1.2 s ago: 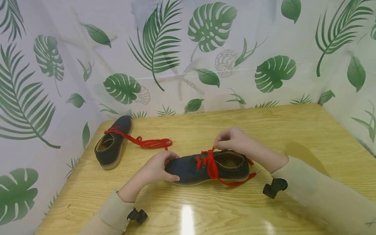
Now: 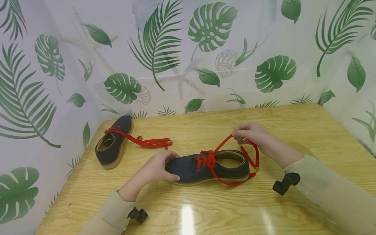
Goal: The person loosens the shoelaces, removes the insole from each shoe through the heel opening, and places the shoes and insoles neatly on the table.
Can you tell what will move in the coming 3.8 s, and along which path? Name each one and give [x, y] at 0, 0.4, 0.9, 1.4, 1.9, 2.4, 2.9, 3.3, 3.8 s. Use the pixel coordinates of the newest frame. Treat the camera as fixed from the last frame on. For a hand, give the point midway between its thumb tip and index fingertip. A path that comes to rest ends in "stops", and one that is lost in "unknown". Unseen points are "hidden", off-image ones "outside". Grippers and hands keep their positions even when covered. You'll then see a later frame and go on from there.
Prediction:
right hand: [233, 134] [228, 134] [220, 136] [216, 147] [217, 151] [218, 146] [224, 138] [228, 135] [228, 138]

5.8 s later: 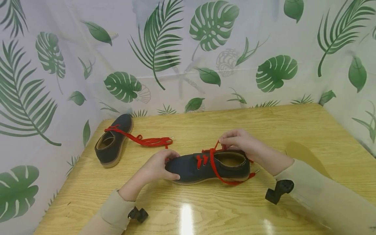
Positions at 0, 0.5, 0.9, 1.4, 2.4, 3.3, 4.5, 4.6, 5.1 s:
right hand: [221, 141] [225, 134] [225, 132] [220, 130] [216, 125] [225, 136] [229, 149] [228, 150] [226, 153]

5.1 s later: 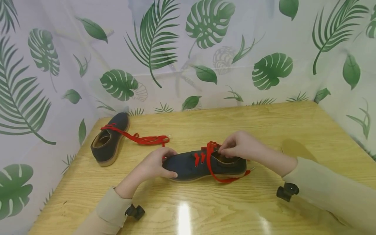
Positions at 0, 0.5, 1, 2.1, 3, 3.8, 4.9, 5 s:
right hand: [223, 150] [222, 153] [222, 153] [226, 158] [224, 156] [228, 156] [221, 153] [221, 152]

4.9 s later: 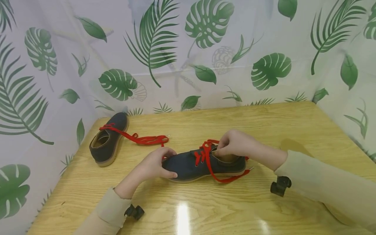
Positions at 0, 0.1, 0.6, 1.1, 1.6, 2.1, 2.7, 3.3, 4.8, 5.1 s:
tan insole: [228, 158] [228, 158] [228, 159] [227, 157] [228, 156] [230, 155] [231, 154] [236, 153] [242, 153] [244, 151]
right hand: [221, 152] [221, 152] [220, 151] [219, 149] [221, 147] [225, 145] [228, 145] [235, 143] [247, 142] [251, 142]

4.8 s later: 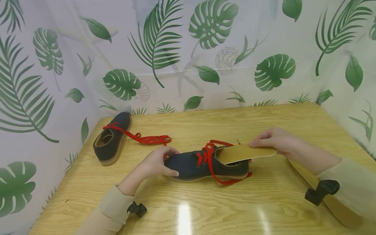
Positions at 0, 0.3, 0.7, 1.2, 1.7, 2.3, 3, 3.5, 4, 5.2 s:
tan insole: [245, 153] [247, 152] [250, 152] [254, 150] [258, 149] [261, 148] [266, 149] [269, 149] [274, 148] hidden
right hand: [250, 143] [254, 143] [259, 142] [264, 142] [269, 141] [275, 141] [282, 139] [286, 139] [292, 141] unknown

